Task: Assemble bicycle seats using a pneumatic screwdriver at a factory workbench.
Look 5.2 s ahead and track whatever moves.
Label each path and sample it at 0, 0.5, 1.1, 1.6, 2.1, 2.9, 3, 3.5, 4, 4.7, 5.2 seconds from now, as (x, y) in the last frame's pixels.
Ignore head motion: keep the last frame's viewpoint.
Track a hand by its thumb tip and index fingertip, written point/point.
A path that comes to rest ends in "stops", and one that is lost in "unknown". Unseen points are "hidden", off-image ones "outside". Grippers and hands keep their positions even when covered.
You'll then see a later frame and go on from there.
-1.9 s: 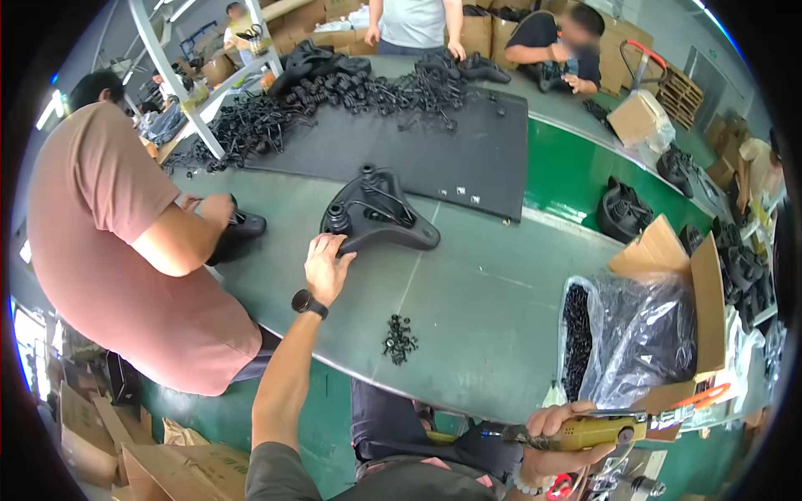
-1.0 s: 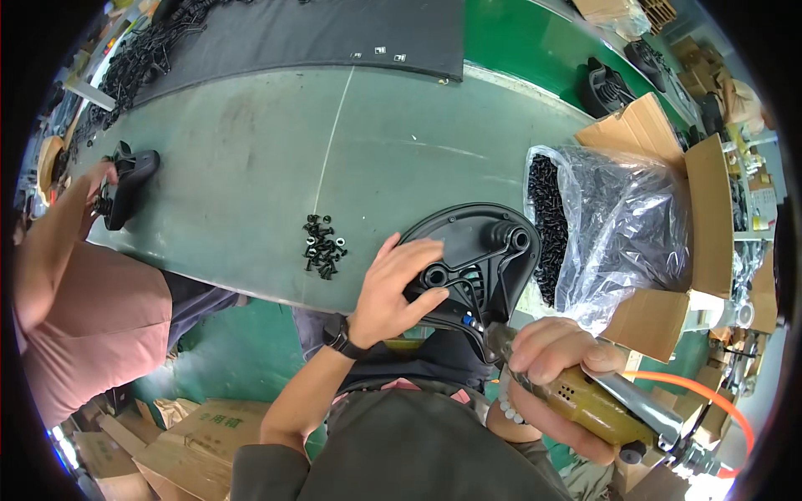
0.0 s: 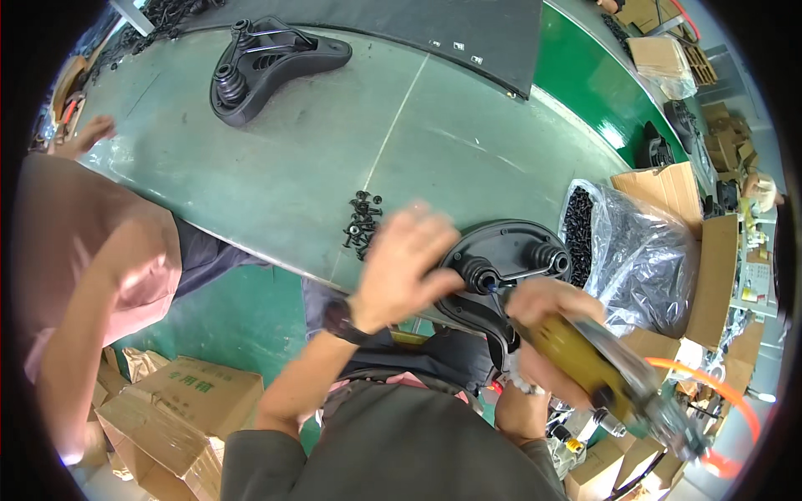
yellow pneumatic screwdriver: (589, 366) (613, 393) (633, 392) (646, 356) (638, 321) (647, 352) (647, 372) (625, 360) (616, 364) (623, 360) (620, 339)
black bicycle seat with springs: (501, 276) (501, 276) (520, 280) (490, 305) (483, 307) (492, 293) (520, 244) (625, 109) (625, 109) (625, 109) (634, 122)
left hand: (452, 276)/(452, 236) (469, 288)/(481, 293) (507, 279)/(508, 244) (504, 272)/(522, 245) (506, 282)/(531, 257) (517, 268)/(535, 238) (530, 204)/(530, 173) (424, 185)/(416, 168) (379, 197)/(377, 192) (415, 173)/(418, 143) (613, 118)/(616, 95)
right hand: (562, 381)/(567, 297) (622, 453)/(647, 351) (642, 449)/(665, 359) (635, 419)/(659, 318) (614, 326)/(624, 269) (660, 404)/(657, 314) (661, 420)/(665, 338) (644, 396)/(623, 329) (634, 402)/(606, 326) (624, 398)/(629, 330) (604, 345)/(610, 312)

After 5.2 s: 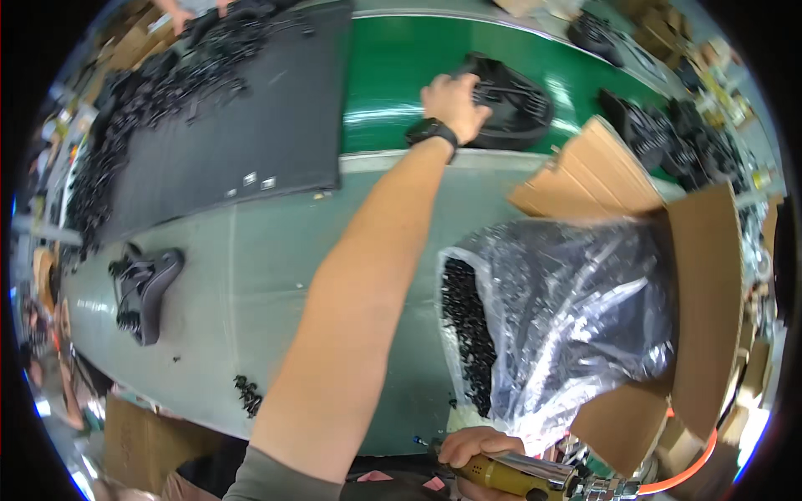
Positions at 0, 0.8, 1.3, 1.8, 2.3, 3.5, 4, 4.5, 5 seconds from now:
yellow pneumatic screwdriver: (508, 476) outside (346, 480) (313, 423) (344, 393) (293, 413) (294, 419) (292, 417) outside
black bicycle seat with springs: (504, 105) (269, 493) (269, 493) (292, 462) (305, 456) (302, 470) (330, 434) (331, 436) (380, 218)
left hand: (487, 112)/(474, 80) (259, 371)/(237, 337) (274, 400)/(247, 375) (337, 408)/(322, 378) (339, 414)/(327, 375) (292, 413)/(262, 361) (336, 402)/(317, 369) (338, 401)/(318, 365) (342, 208)/(325, 180)
right hand: (472, 492)/(496, 442) outside outside/(323, 431) (294, 468)/(291, 369) (343, 428)/(325, 347) (286, 460)/(279, 367) (296, 462)/(280, 364) (283, 459)/(280, 381) outside

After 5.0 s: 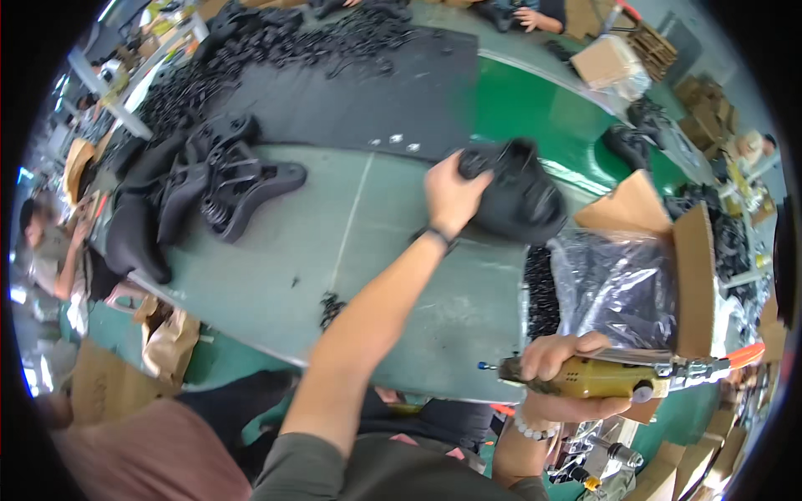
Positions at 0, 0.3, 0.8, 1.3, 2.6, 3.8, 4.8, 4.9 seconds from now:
yellow pneumatic screwdriver: (595, 377) (581, 382) (551, 422) (547, 418) (556, 438) (487, 375) (518, 429) (529, 429)
black bicycle seat with springs: (514, 192) (640, 149) stops
black bicycle seat with springs: (244, 188) (244, 188) (244, 188) (244, 188) (320, 211) (461, 325) (457, 337) (457, 337)
left hand: (491, 177)/(476, 157) (406, 239)/(397, 225) (361, 314)/(363, 306) (435, 389)/(443, 376) (287, 262)/(277, 243) (441, 344)/(437, 312) (380, 347)/(375, 343) (415, 376)/(419, 367)
right hand: (628, 417)/(584, 347) (613, 409)/(571, 347) (577, 458)/(536, 388) (580, 449)/(546, 378) (593, 463)/(541, 408) (454, 387)/(469, 332) (550, 492)/(532, 391) (561, 490)/(549, 395)

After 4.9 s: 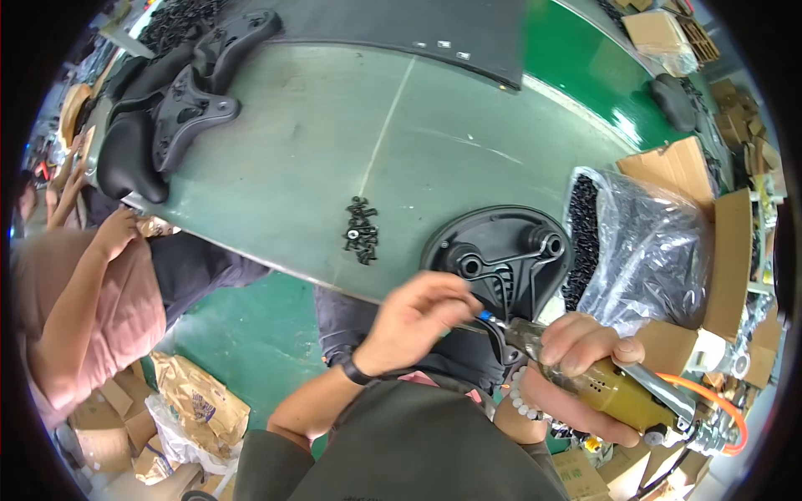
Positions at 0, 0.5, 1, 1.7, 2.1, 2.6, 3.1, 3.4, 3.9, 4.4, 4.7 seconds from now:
yellow pneumatic screwdriver: (604, 382) (613, 375) (622, 386) (636, 372) (621, 299) (589, 277) (579, 249) (657, 361) (563, 314) (535, 296) (545, 299)
black bicycle seat with springs: (501, 266) (501, 266) (501, 266) (508, 278) (503, 279) (492, 273) (502, 271) (550, 247) (656, 52) stops
left hand: (460, 306)/(464, 295) (483, 325)/(496, 314) (504, 328)/(507, 324) (494, 313)/(487, 303) (485, 278)/(495, 229) (486, 275)/(502, 233) (494, 267)/(498, 228) (486, 227)/(485, 195) (530, 182)/(524, 157) (376, 196)/(370, 195) (368, 188)/(363, 184)
right hand: (620, 454)/(639, 344) (642, 427)/(636, 335) (641, 440)/(645, 346) (638, 446)/(667, 328) (600, 321)/(612, 245) (565, 315)/(555, 223) (579, 283)/(534, 212) (648, 423)/(663, 312) (541, 309)/(555, 282) (503, 289)/(532, 269) (506, 291)/(540, 271)

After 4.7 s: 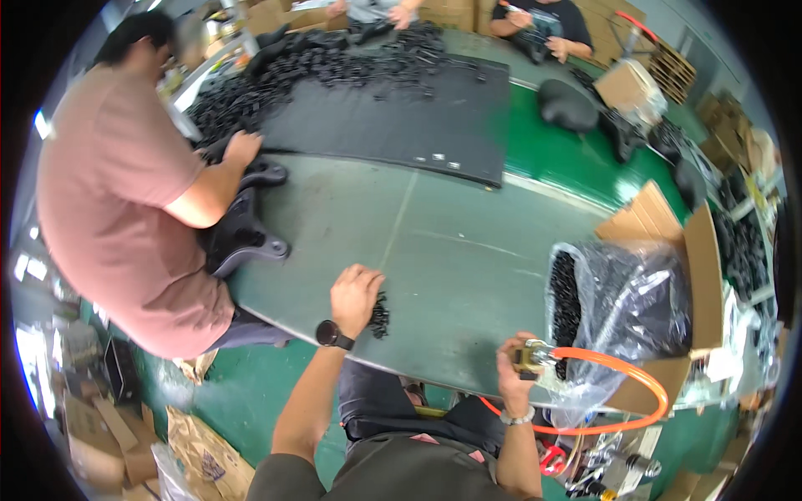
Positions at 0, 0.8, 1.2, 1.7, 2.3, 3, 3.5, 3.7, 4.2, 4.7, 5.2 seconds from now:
yellow pneumatic screwdriver: (529, 358) (541, 414) (523, 461) (534, 476) (548, 458) (531, 418) (528, 367) (537, 364) (528, 374) (522, 370) (524, 362)
left hand: (380, 279)/(377, 276) (446, 370)/(453, 368) (437, 397)/(445, 393) (412, 433)/(407, 407) outside/(123, 479) unknown
right hand: (495, 356)/(522, 335) (569, 446)/(544, 378) (549, 494)/(534, 423) (569, 491)/(536, 448) (586, 464)/(558, 435) (567, 426)/(526, 392) (560, 370)/(518, 348) (570, 365)/(526, 339) (550, 370)/(516, 368) (539, 368)/(501, 369) (539, 363)/(501, 366)

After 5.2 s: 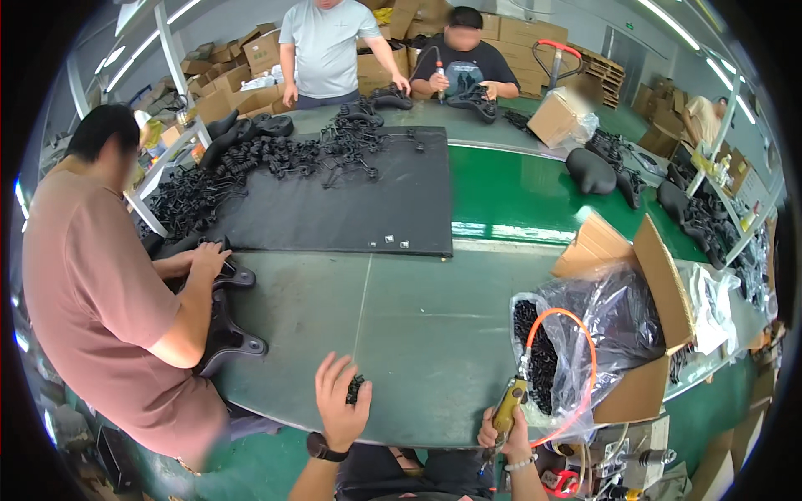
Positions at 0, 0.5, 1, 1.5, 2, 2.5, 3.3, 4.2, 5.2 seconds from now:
yellow pneumatic screwdriver: (508, 408) (509, 411) (493, 408) (493, 403) (499, 406) (507, 410) (512, 411) (508, 414) (504, 462)
black bicycle seat with springs: (219, 269) (219, 269) (219, 269) (219, 269) (219, 269) (219, 269) (219, 269) (358, 296) (448, 398)
right hand: (522, 406)/(487, 417) (523, 406)/(486, 417) (501, 398)/(474, 410) (498, 395)/(473, 408) (504, 401)/(476, 412) (524, 399)/(489, 412) (529, 398)/(495, 413) (525, 401)/(491, 413) outside/(490, 431)

